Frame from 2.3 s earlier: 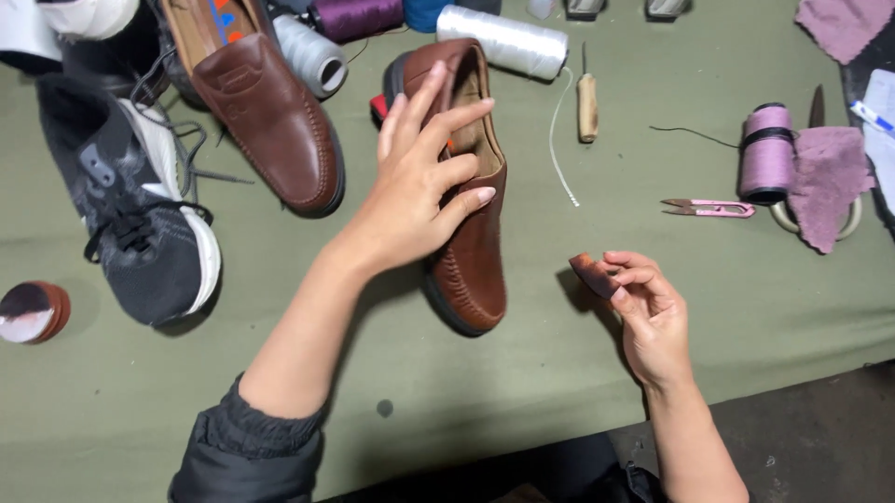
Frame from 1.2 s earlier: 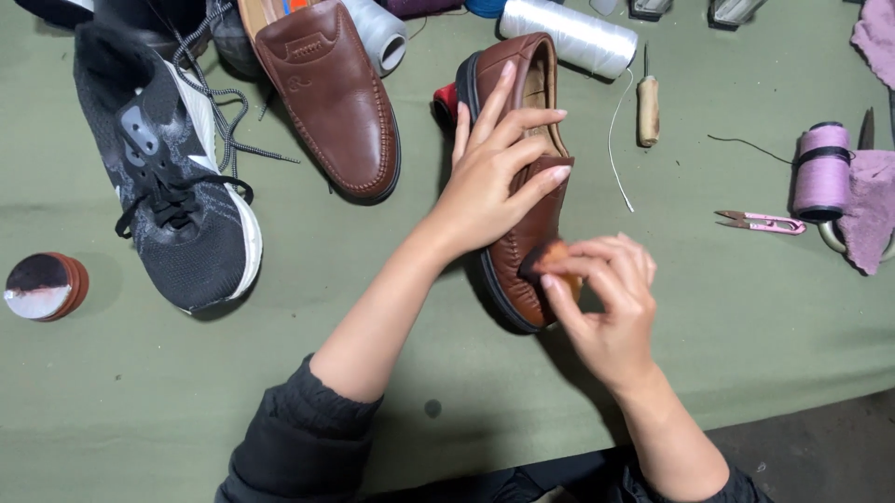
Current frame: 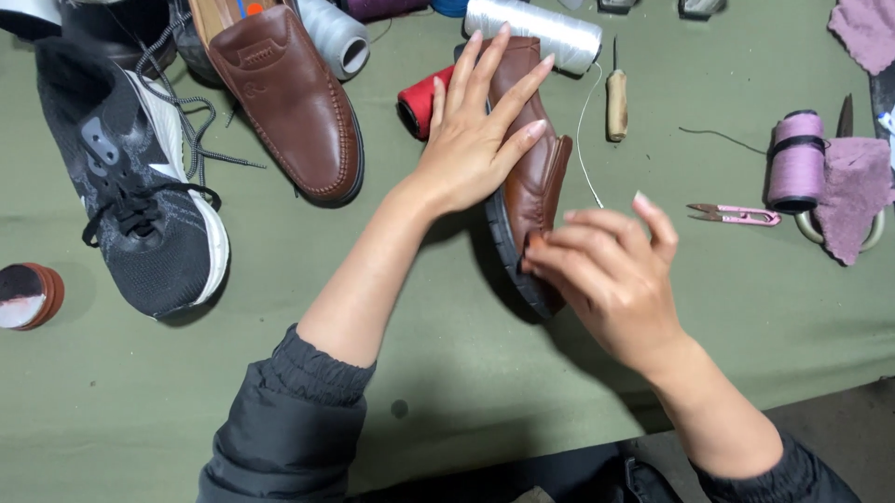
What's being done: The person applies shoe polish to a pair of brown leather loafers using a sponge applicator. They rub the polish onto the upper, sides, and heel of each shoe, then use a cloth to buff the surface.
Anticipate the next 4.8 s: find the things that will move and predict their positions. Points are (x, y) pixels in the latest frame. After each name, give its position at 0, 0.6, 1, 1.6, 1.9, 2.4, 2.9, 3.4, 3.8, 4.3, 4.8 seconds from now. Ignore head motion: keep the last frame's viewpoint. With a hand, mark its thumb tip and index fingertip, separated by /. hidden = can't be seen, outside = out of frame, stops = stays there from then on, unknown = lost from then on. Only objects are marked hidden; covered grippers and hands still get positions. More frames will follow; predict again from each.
brown leather loafer: (524, 179) (537, 175) (536, 175) (522, 175) (521, 176) (516, 174) (486, 174) (481, 181) (483, 179) stops
orange polish sponge: (540, 251) (572, 215) (574, 224) (563, 280) (554, 268) (550, 286) (515, 294) (550, 267) (529, 289) (517, 280) (506, 285)
left hand: (541, 123)/(552, 64) (547, 133)/(569, 93) (546, 134)/(568, 94) (524, 137)/(552, 94) (523, 136)/(550, 96) (514, 140)/(540, 96) (465, 232)/(441, 159) (499, 340)/(448, 200) (506, 337)/(460, 202) (517, 336)/(468, 205) (513, 327)/(468, 204)
right hand: (529, 254)/(534, 249) (571, 225)/(569, 220) (577, 236)/(577, 229) (569, 294)/(561, 295) (552, 265)/(550, 262) (553, 298)/(545, 298) (519, 308)/(509, 311) (561, 280)/(559, 276) (526, 297)/(523, 293) (516, 283)/(520, 287) (502, 284)/(506, 291)

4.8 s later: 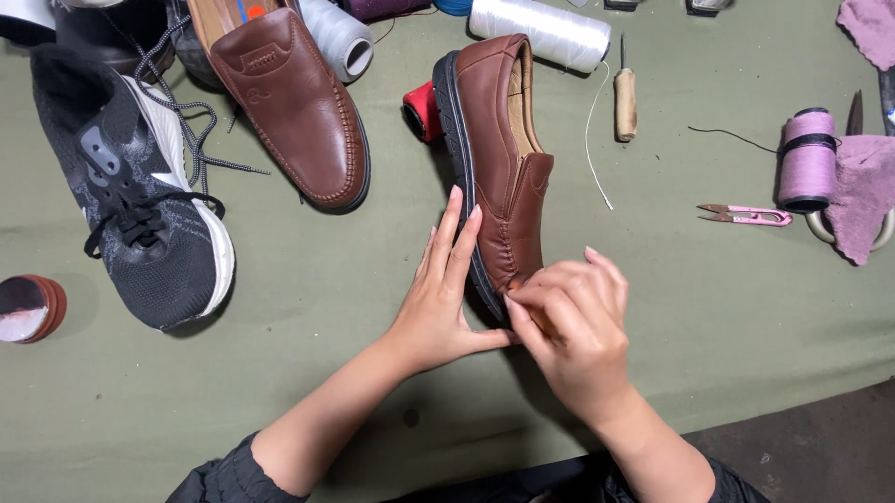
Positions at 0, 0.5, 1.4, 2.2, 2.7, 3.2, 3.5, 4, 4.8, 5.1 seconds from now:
brown leather loafer: (496, 182) (498, 181) (473, 189) (472, 217) (486, 210) (485, 210) (488, 208) (489, 210) (492, 205) (485, 208)
orange polish sponge: (517, 293) (578, 278) (567, 259) (526, 287) (529, 284) (523, 255) (501, 268) (492, 278) (479, 250) (519, 253)
left hand: (524, 334)/(478, 211) (527, 342)/(477, 211) (429, 240)/(426, 197) (433, 234)/(466, 223) (444, 217)/(481, 206) (445, 204)/(469, 205) (450, 206)/(463, 198) (441, 212)/(484, 204) (450, 213)/(465, 201) (456, 200)/(459, 191)
right hand: (514, 293)/(517, 299) (563, 268)/(571, 276) (571, 258)/(576, 256) (521, 310)/(515, 273) (535, 307)/(535, 275) (526, 287)/(517, 254) (507, 293)/(489, 272) (505, 297)/(493, 267) (487, 269)/(467, 241) (527, 282)/(519, 247)

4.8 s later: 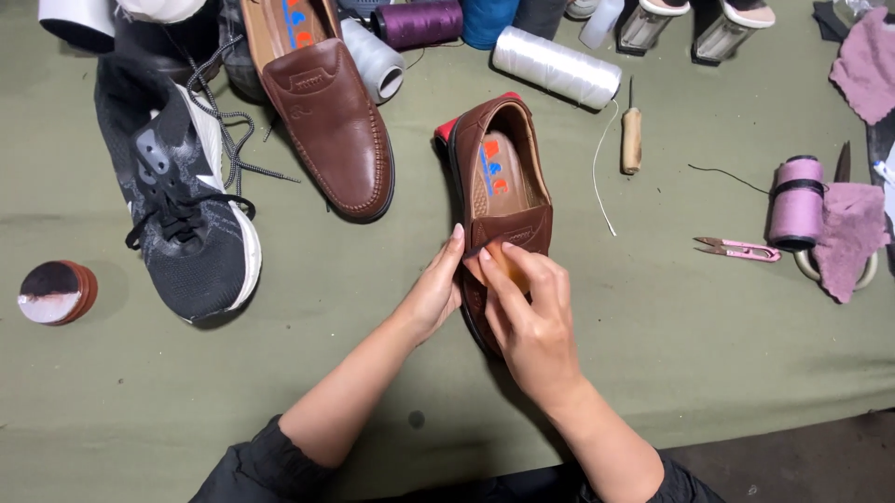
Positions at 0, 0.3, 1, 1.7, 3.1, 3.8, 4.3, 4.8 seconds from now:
orange polish sponge: (492, 264) (529, 270) (546, 257) (517, 255) (516, 268) (518, 272) (538, 248) (542, 240)
right hand: (498, 282)/(482, 256) (534, 297)/(530, 264) (541, 272)/(551, 245) (506, 268)/(512, 243) (501, 284)/(511, 255) (511, 284)/(520, 257) (531, 261)/(542, 234) (536, 247)/(542, 222)

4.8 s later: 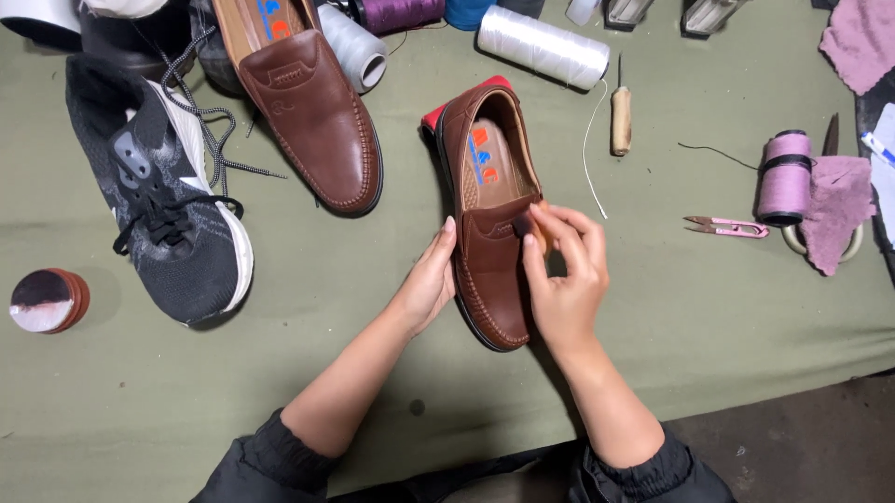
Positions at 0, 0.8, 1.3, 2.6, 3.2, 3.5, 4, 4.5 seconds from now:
orange polish sponge: (536, 228) (522, 281) (527, 273) (542, 292) (504, 302) (501, 288) (502, 291) (546, 272)
right hand: (531, 236)/(536, 210) (517, 295)/(516, 276) (521, 283)/(521, 265) (537, 298)/(537, 287) (495, 317)/(492, 313) (493, 298)/(488, 296) (495, 300)/(492, 298) (549, 279)/(553, 271)

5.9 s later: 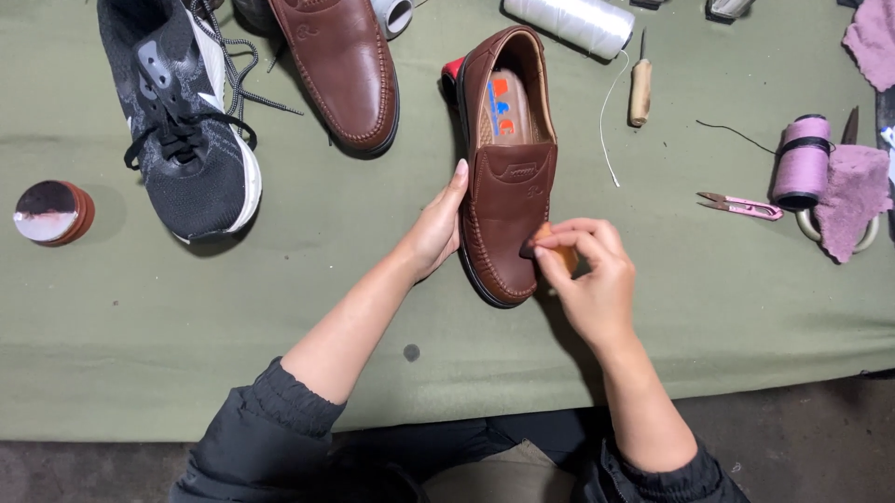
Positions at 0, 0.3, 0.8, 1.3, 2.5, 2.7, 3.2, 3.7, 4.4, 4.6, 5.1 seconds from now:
orange polish sponge: (547, 246) (551, 244) (553, 233) (531, 252) (523, 246) (519, 267) (546, 231) (527, 278) (522, 277) (522, 275) (528, 253)
right hand: (540, 251)/(544, 247) (546, 253)/(550, 250) (553, 242)/(560, 233) (545, 277)/(529, 249) (529, 272)/(510, 241) (537, 298)/(510, 273) (551, 257)/(547, 206) (557, 301)/(523, 290) (516, 308)/(511, 274) (522, 304)/(509, 270) (521, 275)/(502, 248)

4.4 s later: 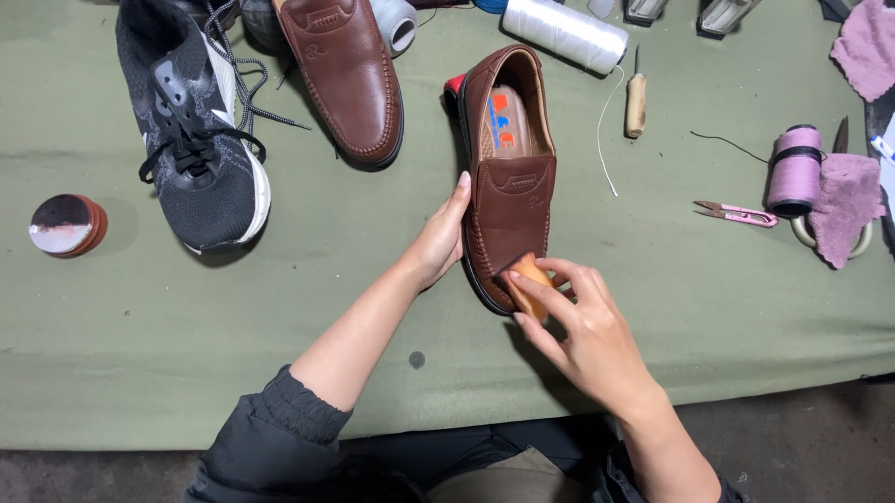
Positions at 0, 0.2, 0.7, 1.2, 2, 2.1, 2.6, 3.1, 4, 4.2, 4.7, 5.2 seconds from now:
orange polish sponge: (526, 284) (526, 283) (532, 261) (532, 262) (513, 259) (512, 266) (538, 218) (507, 214) (538, 296) (563, 301) (557, 201) (574, 229)
left hand: (474, 174)/(482, 166) (477, 172)/(483, 164) (476, 173)/(481, 164) (475, 173)/(481, 167) (473, 176)/(486, 167) (473, 177)/(485, 170) (467, 178)/(504, 177) (477, 180)/(497, 185) (478, 180)/(507, 184) (476, 180)/(507, 180) (475, 168)/(495, 169) (476, 172)/(493, 167)
right hand: (521, 315)/(515, 281) (526, 310)/(513, 277) (525, 283)/(506, 256) (538, 285)/(511, 259) (525, 278)/(496, 263) (526, 284)/(498, 273) (563, 245)/(535, 213) (517, 227)/(487, 210) (573, 320)/(527, 297) (590, 331)/(547, 304) (568, 223)/(554, 186) (592, 245)/(582, 217)

